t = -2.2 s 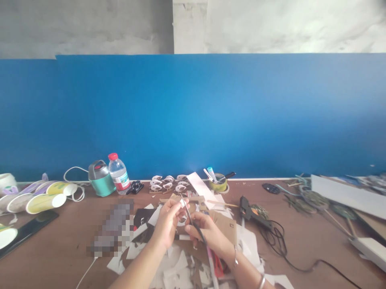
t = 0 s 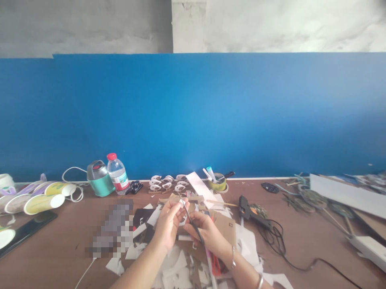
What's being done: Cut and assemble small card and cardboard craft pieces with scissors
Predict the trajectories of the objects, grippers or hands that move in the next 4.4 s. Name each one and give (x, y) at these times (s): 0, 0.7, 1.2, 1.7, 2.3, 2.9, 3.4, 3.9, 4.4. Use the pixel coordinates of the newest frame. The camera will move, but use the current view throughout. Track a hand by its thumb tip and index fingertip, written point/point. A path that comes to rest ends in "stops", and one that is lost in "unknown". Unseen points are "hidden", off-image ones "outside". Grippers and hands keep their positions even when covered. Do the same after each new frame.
black-handled scissors: (191, 220) (191, 220) (190, 222) (200, 214) (196, 219) (196, 219) (197, 221) (196, 220) (200, 211)
small white card piece: (183, 202) (183, 203) (178, 201) (180, 201) (184, 206) (185, 206) (187, 212) (183, 207) (184, 210)
left hand: (182, 203)/(178, 207) (182, 204)/(178, 207) (178, 200)/(175, 202) (179, 200)/(177, 205) (185, 205)/(182, 210) (188, 207)/(184, 211) (188, 211)/(186, 215) (188, 211)/(186, 214) (185, 214)/(181, 216)
right hand: (182, 227)/(188, 226) (181, 228)/(189, 227) (184, 234)/(188, 227) (194, 223)/(198, 219) (190, 228)/(194, 227) (189, 228)/(194, 227) (190, 229)/(196, 221) (189, 228)/(197, 221) (198, 218)/(202, 213)

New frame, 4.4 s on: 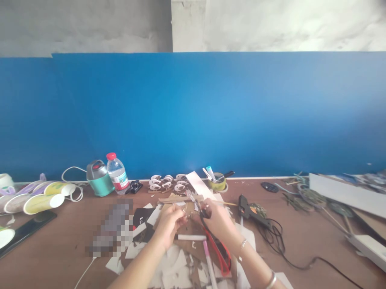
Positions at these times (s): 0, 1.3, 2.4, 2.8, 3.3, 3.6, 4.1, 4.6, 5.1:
black-handled scissors: (200, 210) (205, 229) stops
black hot glue gun: (249, 211) (247, 211) (205, 206) (207, 205) (208, 207) (206, 208) stops
small white card piece: (184, 210) (185, 207) (192, 209) (193, 210) (183, 204) stops
left hand: (185, 213)/(180, 215) (187, 208)/(183, 208) (194, 215)/(188, 210) (194, 215)/(191, 218) (183, 203)/(182, 207) stops
right hand: (198, 218)/(202, 213) (253, 216)/(250, 208) (197, 215)/(198, 212) (199, 215)/(199, 215) (198, 214)/(202, 218) (198, 218)/(201, 220) (198, 218)/(201, 219) (198, 218)/(200, 220) (198, 219)/(196, 215)

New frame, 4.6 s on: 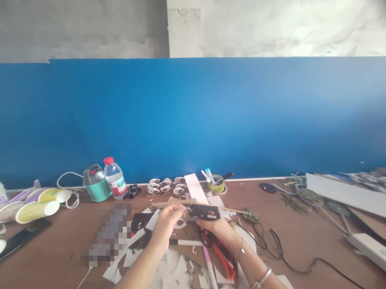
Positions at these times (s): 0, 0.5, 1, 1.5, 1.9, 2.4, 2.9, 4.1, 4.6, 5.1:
black hot glue gun: (205, 212) (205, 213) (211, 213) (243, 214) (246, 216) stops
rounded white card cutout with holes: (180, 223) (180, 223) (180, 223) (180, 223) (180, 223) (186, 226) (192, 207) stops
right hand: (198, 221)/(200, 223) (198, 223)/(195, 218) (199, 218)/(197, 216) (255, 219)/(242, 209) (200, 218)/(197, 218) (186, 234)/(185, 220) (197, 215)/(192, 202) stops

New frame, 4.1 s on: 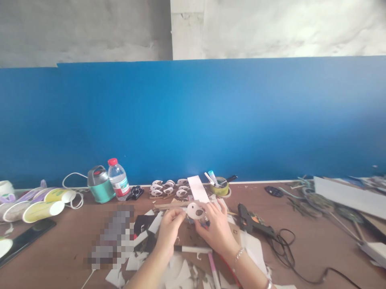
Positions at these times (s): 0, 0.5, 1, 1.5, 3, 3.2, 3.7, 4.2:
black-handled scissors: (209, 237) (209, 237) (209, 237) (209, 237) (209, 237) (209, 225) (217, 214) (228, 206)
rounded white card cutout with holes: (195, 211) (195, 211) (196, 210) (193, 210) (189, 207) (185, 204) (188, 208) (192, 228)
left hand: (185, 212)/(185, 216) (186, 212)/(186, 214) (185, 207)/(188, 212) (191, 212)/(192, 211) (186, 210)/(185, 212) (182, 207)/(181, 212) (184, 209)/(185, 214) (184, 213)/(182, 227)
right hand: (200, 218)/(196, 207) (200, 218)/(195, 206) (201, 217)/(197, 205) (200, 215)/(197, 203) (214, 226)/(214, 223) (217, 236)/(214, 232) (225, 222)/(215, 211) (220, 204)/(217, 194)

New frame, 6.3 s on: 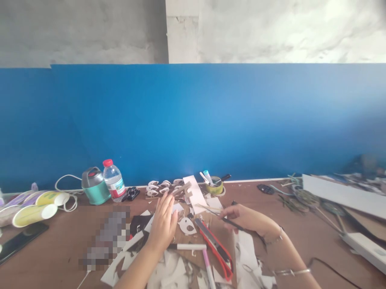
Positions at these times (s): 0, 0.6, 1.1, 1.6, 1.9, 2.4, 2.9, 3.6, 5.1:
black-handled scissors: (221, 216) (221, 218) (212, 214) (196, 220) (192, 219) (191, 222) (189, 220) (191, 222) (196, 213)
long narrow cardboard strip: (174, 192) (174, 196) (174, 197) (176, 204) (176, 206) (179, 208) (184, 205) (177, 203) (172, 205)
left hand: (175, 211)/(177, 195) (176, 213)/(179, 197) (175, 212)/(178, 201) (178, 205)/(180, 212) (182, 208)/(182, 212) (184, 210)/(183, 215) (183, 210)/(179, 217) (183, 211)/(182, 215) (188, 214)/(186, 220)
right hand: (224, 226)/(220, 225) (225, 231)/(220, 228) (214, 225)/(208, 222) (196, 229)/(192, 223) (191, 234)/(192, 225) (186, 234)/(187, 230) (182, 230)/(189, 236) (183, 231)/(189, 236) (188, 217)/(192, 222)

